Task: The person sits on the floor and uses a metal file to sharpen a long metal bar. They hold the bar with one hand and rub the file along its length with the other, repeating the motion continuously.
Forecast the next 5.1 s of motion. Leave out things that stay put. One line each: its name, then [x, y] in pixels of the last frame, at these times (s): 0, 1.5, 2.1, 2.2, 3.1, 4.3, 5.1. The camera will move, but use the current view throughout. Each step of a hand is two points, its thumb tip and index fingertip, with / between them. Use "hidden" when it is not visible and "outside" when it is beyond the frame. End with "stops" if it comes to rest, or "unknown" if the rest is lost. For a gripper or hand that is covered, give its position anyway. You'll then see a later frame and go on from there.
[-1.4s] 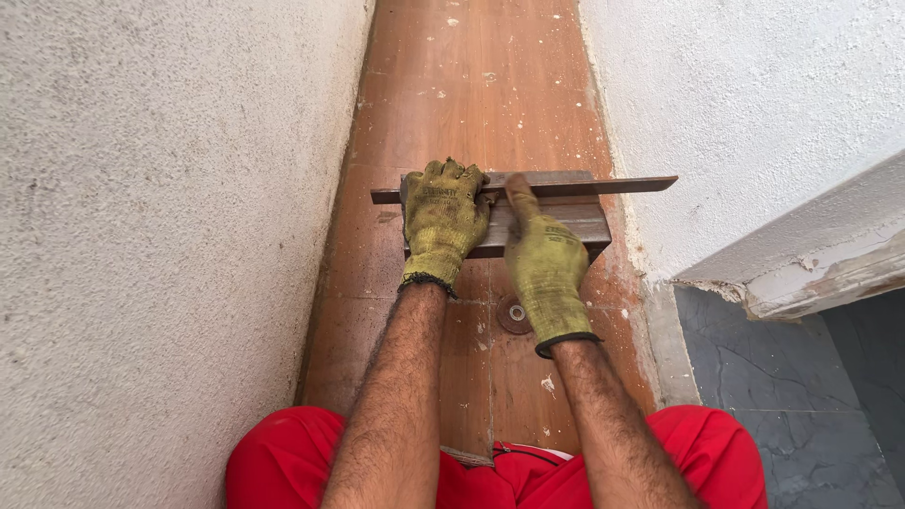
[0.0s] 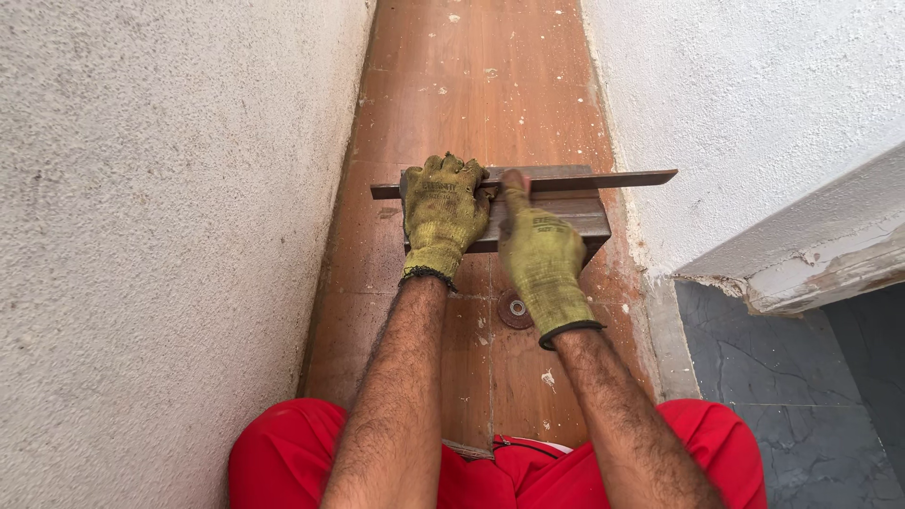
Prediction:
long flat metal bar: [523, 185] [520, 186] [517, 187] [519, 185] [516, 184] [521, 181] [462, 182]
small reddish folded sandpaper: [513, 180] [604, 175] [611, 175] [607, 173] [587, 179] [550, 173] [658, 147]
left hand: [486, 191]/[476, 179] [491, 192]/[477, 182] [489, 193]/[478, 181] [488, 193]/[477, 181] [489, 187]/[477, 177] [491, 187]/[478, 176] [440, 189]/[426, 179]
right hand: [513, 228]/[519, 167] [610, 208]/[618, 156] [618, 210]/[603, 159] [620, 207]/[604, 161] [590, 215]/[584, 175] [549, 213]/[542, 172] [655, 153]/[660, 142]

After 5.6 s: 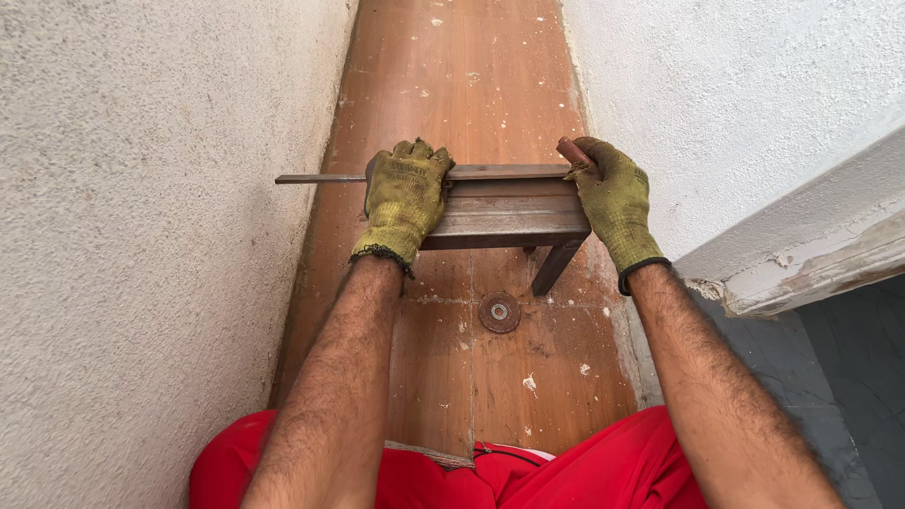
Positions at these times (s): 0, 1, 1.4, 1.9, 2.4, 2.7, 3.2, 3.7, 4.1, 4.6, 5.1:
small reddish folded sandpaper: [574, 156] [492, 164] [497, 169] [497, 168] [506, 175] [489, 170] [501, 176] [480, 167] [464, 173] [473, 165] [466, 169]
left hand: [446, 182]/[442, 168] [468, 194]/[451, 177] stops
right hand: [570, 167]/[576, 146] [509, 169]/[497, 154] [503, 171]/[491, 156] [513, 174]/[499, 157] [510, 177]/[498, 161] [500, 175]/[487, 159] [507, 177]/[495, 160] [488, 170]/[479, 156] [472, 175]/[464, 158] [478, 178]/[467, 153] [475, 168]/[470, 159]

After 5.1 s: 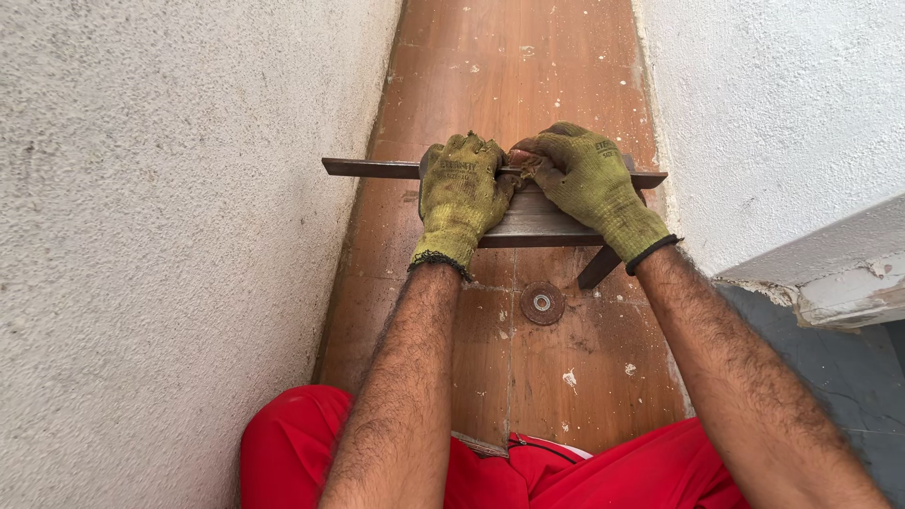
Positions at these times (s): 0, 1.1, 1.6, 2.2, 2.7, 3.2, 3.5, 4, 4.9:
long flat metal bar: [496, 174] [482, 170] [481, 173] [473, 176] [447, 174] [436, 172] stops
small reddish folded sandpaper: [518, 158] [699, 147] [643, 156] [640, 170] [561, 167] [553, 152] [553, 153] [537, 159] [550, 155]
left hand: [517, 183]/[496, 165] [520, 179]/[500, 164] [520, 180]/[500, 166] [511, 182]/[489, 169] [537, 178]/[523, 162] [536, 176]/[519, 161] [540, 186]/[508, 163] [531, 184]/[506, 161] [538, 178]/[506, 162]
right hand: [528, 158]/[523, 148] [709, 162]/[713, 123] [654, 160]/[653, 138] [616, 190]/[632, 142] [586, 170]/[589, 155] [562, 154]/[551, 149] [566, 154]/[554, 153] [555, 164]/[544, 149] [550, 160]/[535, 150]

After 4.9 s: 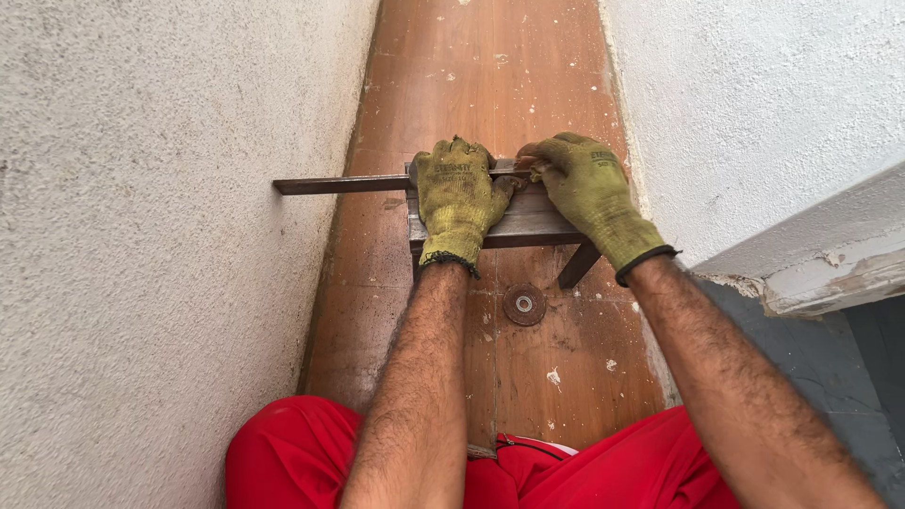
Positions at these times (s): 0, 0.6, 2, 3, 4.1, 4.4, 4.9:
long flat metal bar: [420, 181] [424, 183] [445, 182] [445, 180] [447, 176] [453, 186] [436, 178]
small reddish folded sandpaper: [526, 163] [543, 150] [500, 165] [508, 182] [533, 167] [490, 176] [590, 164]
left hand: [515, 184]/[485, 170] [521, 193]/[489, 173] [484, 190]/[463, 171] [483, 186]/[463, 175] [488, 184]/[460, 174] [482, 190]/[466, 179] [557, 187]/[533, 163]
right hand: [526, 167]/[511, 158] [562, 156]/[548, 139] [499, 170]/[504, 148] [518, 177]/[516, 172] [515, 170]/[516, 162] [496, 181]/[495, 171] [580, 185]/[593, 145]

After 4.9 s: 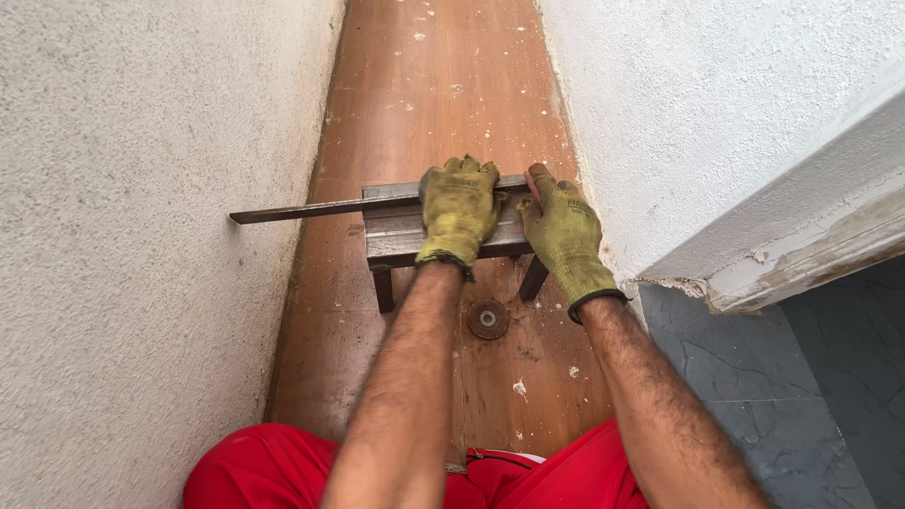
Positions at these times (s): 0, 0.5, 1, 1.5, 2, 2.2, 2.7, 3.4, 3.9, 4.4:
small reddish folded sandpaper: [533, 182] [530, 182] [534, 177] [587, 164] [521, 161] [522, 155] [527, 160] [542, 164] [581, 187] [534, 179]
left hand: [505, 205]/[481, 184] [499, 198]/[490, 188] [498, 197]/[492, 184] [502, 193]/[504, 175] [511, 195]/[503, 186] [507, 196]/[503, 182] [507, 191]/[505, 176] [509, 194]/[507, 183] [511, 193]/[506, 177] [505, 208]/[501, 184]
right hand: [525, 202]/[534, 164] [524, 196]/[518, 153] [535, 207]/[542, 175] [593, 168]/[585, 180] [532, 166]/[537, 155] [534, 156]/[536, 142] [538, 172]/[542, 157] [541, 172]/[544, 155] [597, 193]/[597, 178] [547, 186]/[543, 165]

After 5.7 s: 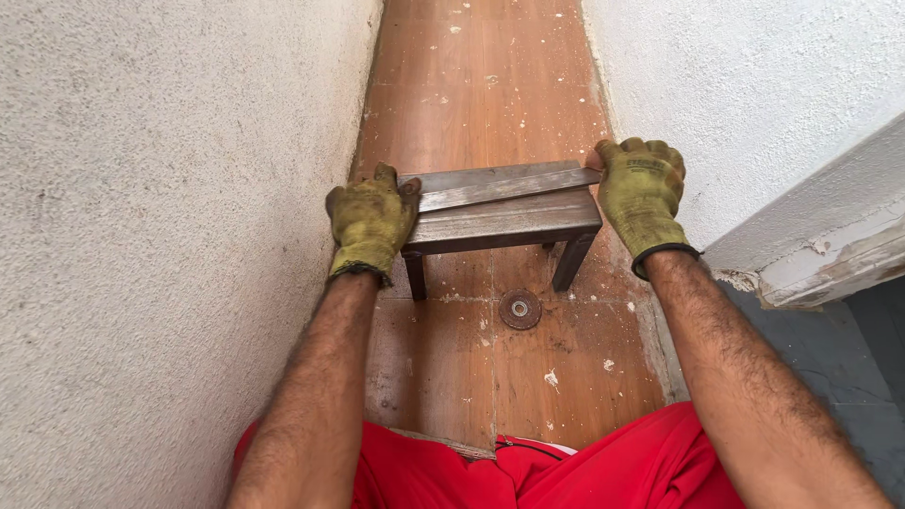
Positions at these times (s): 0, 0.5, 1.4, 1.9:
long flat metal bar: [478, 192] [464, 190] [529, 185] [526, 185]
left hand: [411, 182]/[378, 187] [381, 178]/[324, 182] [392, 176]/[386, 179] [393, 225]/[389, 196]
right hand: [598, 171]/[597, 166] [588, 174]/[601, 157] [461, 230]/[443, 194] [439, 208]/[441, 183]

